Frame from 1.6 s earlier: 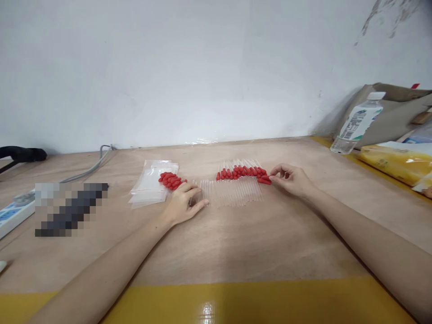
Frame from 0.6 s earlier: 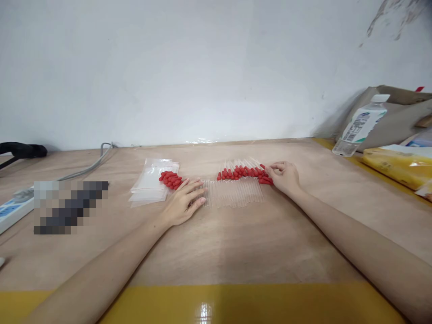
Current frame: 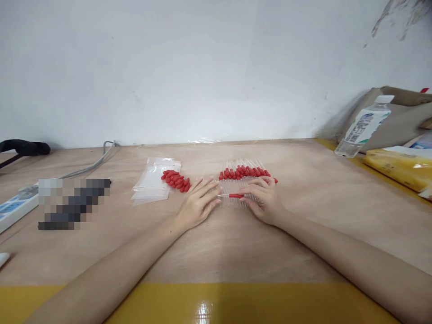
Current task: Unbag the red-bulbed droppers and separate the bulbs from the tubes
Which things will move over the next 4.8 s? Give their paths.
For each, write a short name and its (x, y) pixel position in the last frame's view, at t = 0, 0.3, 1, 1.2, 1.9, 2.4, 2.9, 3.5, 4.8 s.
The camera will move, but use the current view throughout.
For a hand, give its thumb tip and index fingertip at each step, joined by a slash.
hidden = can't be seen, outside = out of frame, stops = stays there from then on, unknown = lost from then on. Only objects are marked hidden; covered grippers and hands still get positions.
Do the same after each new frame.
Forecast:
red rubber bulb: (236, 195) (238, 200) (236, 208) (236, 208) (279, 168) (274, 176) (277, 179) hidden (278, 172)
clear dropper tube: (223, 195) (225, 201) (226, 207) (226, 208) (195, 178) (199, 187) hidden hidden hidden
left hand: (217, 201)/(223, 190) (222, 203)/(225, 199) (222, 210)/(229, 208) (222, 211)/(229, 209) (192, 184)/(198, 178) (205, 194)/(203, 191) (205, 194)/(205, 189) (205, 194)/(206, 190) (225, 210)/(227, 205)
right hand: (243, 196)/(239, 195) (234, 207)/(231, 195) (236, 210)/(235, 210) (236, 211)/(234, 210) (279, 168)/(279, 169) (278, 175)/(279, 176) (278, 171)/(277, 176) (268, 170)/(272, 175) (230, 211)/(225, 202)

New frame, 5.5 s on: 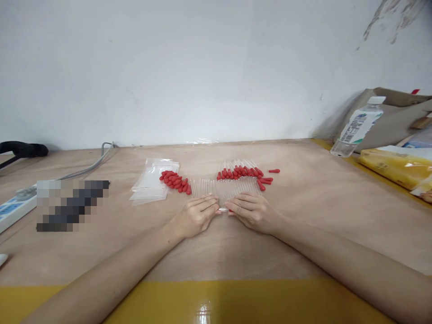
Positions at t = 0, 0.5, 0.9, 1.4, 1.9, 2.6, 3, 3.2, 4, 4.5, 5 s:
red rubber bulb: (232, 212) (275, 166) (279, 168) (272, 174) (275, 175) hidden hidden hidden hidden hidden hidden
clear dropper tube: (221, 210) (194, 178) (196, 184) hidden hidden hidden hidden hidden hidden hidden hidden
red rubber bulb: hidden hidden hidden hidden hidden (259, 171) (257, 165) (243, 185) (229, 209) (232, 212) (265, 171)
clear dropper tube: hidden hidden hidden hidden hidden (252, 164) (246, 157) (227, 181) (222, 208) (223, 211) (199, 182)
left hand: (220, 212)/(223, 211) (191, 185)/(196, 178) (192, 185)/(196, 183) (209, 209)/(209, 187) (200, 202)/(206, 190) (203, 201)/(208, 194) (204, 200)/(209, 189) (209, 198)/(215, 183) (224, 212)/(227, 210) (222, 214)/(224, 212) (195, 189)/(200, 181)
right hand: (232, 213)/(224, 209) (272, 170)/(269, 163) (280, 170)/(280, 168) (273, 175)/(272, 174) (275, 170)/(275, 171) (260, 169)/(262, 174) (260, 167)/(260, 170) (250, 188)/(248, 186) (229, 212)/(224, 209) (233, 214)/(227, 210) (265, 175)/(263, 170)

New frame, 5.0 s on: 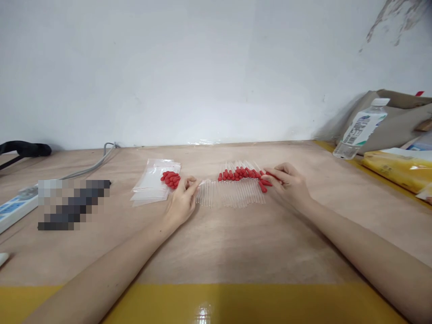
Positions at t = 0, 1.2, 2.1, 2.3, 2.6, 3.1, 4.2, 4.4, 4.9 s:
red rubber bulb: (267, 173) (277, 172) hidden hidden hidden hidden hidden hidden hidden
red rubber bulb: hidden hidden (258, 165) (246, 196) (234, 206) (233, 210) (287, 163) (280, 167) (274, 176)
clear dropper tube: hidden hidden (247, 161) (230, 194) (225, 205) (225, 209) (193, 182) (199, 189) hidden
left hand: (196, 190)/(201, 182) (206, 199)/(209, 193) (207, 198)/(209, 178) (213, 201)/(217, 182) (222, 211)/(227, 201) (221, 211)/(226, 209) (192, 185)/(198, 180) (197, 188)/(202, 185) (208, 199)/(208, 190)
right hand: (267, 177)/(265, 172) (275, 169)/(274, 172) (255, 166)/(253, 160) (245, 197)/(242, 195) (233, 208)/(230, 205) (233, 213)/(228, 210) (286, 165)/(285, 163) (283, 169)/(281, 165) (276, 174)/(276, 169)

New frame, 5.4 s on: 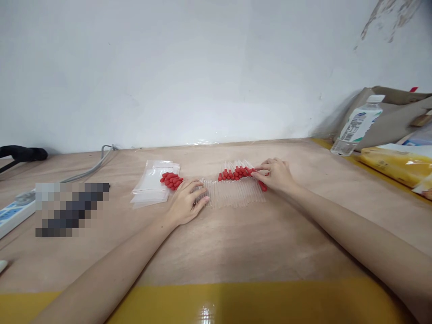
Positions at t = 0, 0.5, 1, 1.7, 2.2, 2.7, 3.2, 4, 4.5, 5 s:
red rubber bulb: (254, 171) (252, 161) (234, 198) (232, 202) (233, 208) (235, 210) (237, 210) (277, 165) (272, 169) (281, 169)
clear dropper tube: (247, 165) (243, 157) (221, 197) (223, 201) (224, 206) (225, 207) (227, 209) (207, 183) (212, 195) hidden
left hand: (207, 198)/(209, 191) (207, 198)/(209, 190) (214, 201)/(221, 191) (222, 205)/(226, 200) (222, 208)/(225, 207) (221, 210)/(224, 208) (221, 212)/(226, 209) (204, 189)/(211, 184) (221, 207)/(219, 194) (219, 205)/(221, 191)
right hand: (253, 173)/(255, 172) (254, 163)/(254, 165) (243, 199)/(238, 199) (230, 207)/(225, 196) (233, 210)/(227, 207) (237, 210)/(232, 205) (243, 211)/(234, 208) (279, 169)/(275, 165) (276, 171)/(277, 171) (279, 167)/(278, 171)

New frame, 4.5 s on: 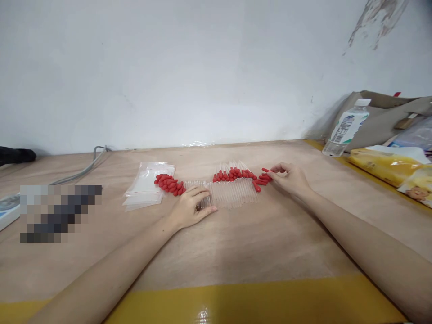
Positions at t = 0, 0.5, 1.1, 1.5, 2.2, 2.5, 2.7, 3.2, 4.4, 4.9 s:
red rubber bulb: (267, 170) (275, 170) (274, 164) (275, 166) (269, 177) hidden hidden hidden hidden hidden
red rubber bulb: hidden hidden hidden hidden hidden hidden hidden (241, 168) (227, 205) (228, 209)
clear dropper tube: hidden hidden hidden hidden hidden hidden hidden (233, 163) (219, 204) (219, 208)
left hand: (215, 209)/(213, 195) (213, 207)/(215, 193) (209, 202)/(213, 192) (208, 201)/(212, 193) (208, 202)/(211, 193) (208, 202)/(211, 190) (208, 202)/(211, 189) (209, 202)/(211, 187) (219, 208)/(223, 204) (216, 210)/(221, 210)
right hand: (270, 172)/(271, 172) (273, 168)/(272, 172) (276, 160)/(271, 164) (273, 167)/(271, 166) (265, 180)/(263, 178) (264, 172)/(263, 173) (251, 171)/(251, 174) (239, 166)/(242, 174) (225, 207)/(222, 204) (229, 209)/(225, 208)

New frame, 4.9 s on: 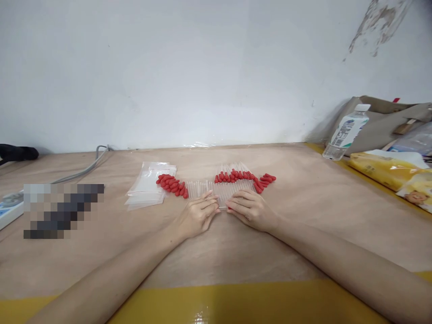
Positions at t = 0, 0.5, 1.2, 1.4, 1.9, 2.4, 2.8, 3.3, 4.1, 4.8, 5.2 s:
red rubber bulb: (229, 210) (252, 187) (268, 171) (270, 177) (266, 178) hidden hidden hidden hidden hidden hidden
clear dropper tube: (221, 209) (202, 189) (199, 191) hidden hidden hidden hidden hidden hidden hidden hidden
red rubber bulb: hidden hidden hidden hidden hidden hidden (236, 171) (236, 190) (227, 207) (230, 211) (242, 203)
clear dropper tube: hidden hidden hidden hidden hidden hidden (232, 165) (222, 187) (220, 207) (222, 210) (218, 204)
left hand: (217, 210)/(223, 210) (197, 195)/(202, 192) (199, 195)/(200, 184) (202, 198)/(201, 187) (201, 197)/(202, 189) (201, 197)/(203, 189) (202, 197)/(204, 189) (207, 197)/(215, 184) (219, 209)/(222, 207) (217, 211)/(220, 213) (207, 207)/(212, 204)
right hand: (230, 209)/(226, 209) (252, 190)/(249, 187) (271, 174)/(270, 171) (266, 179)/(267, 179) (268, 175)/(266, 178) (242, 174)/(244, 174) (233, 167)/(236, 174) (241, 191)/(238, 189) (227, 209)/(226, 208) (233, 211)/(228, 210) (248, 204)/(240, 203)

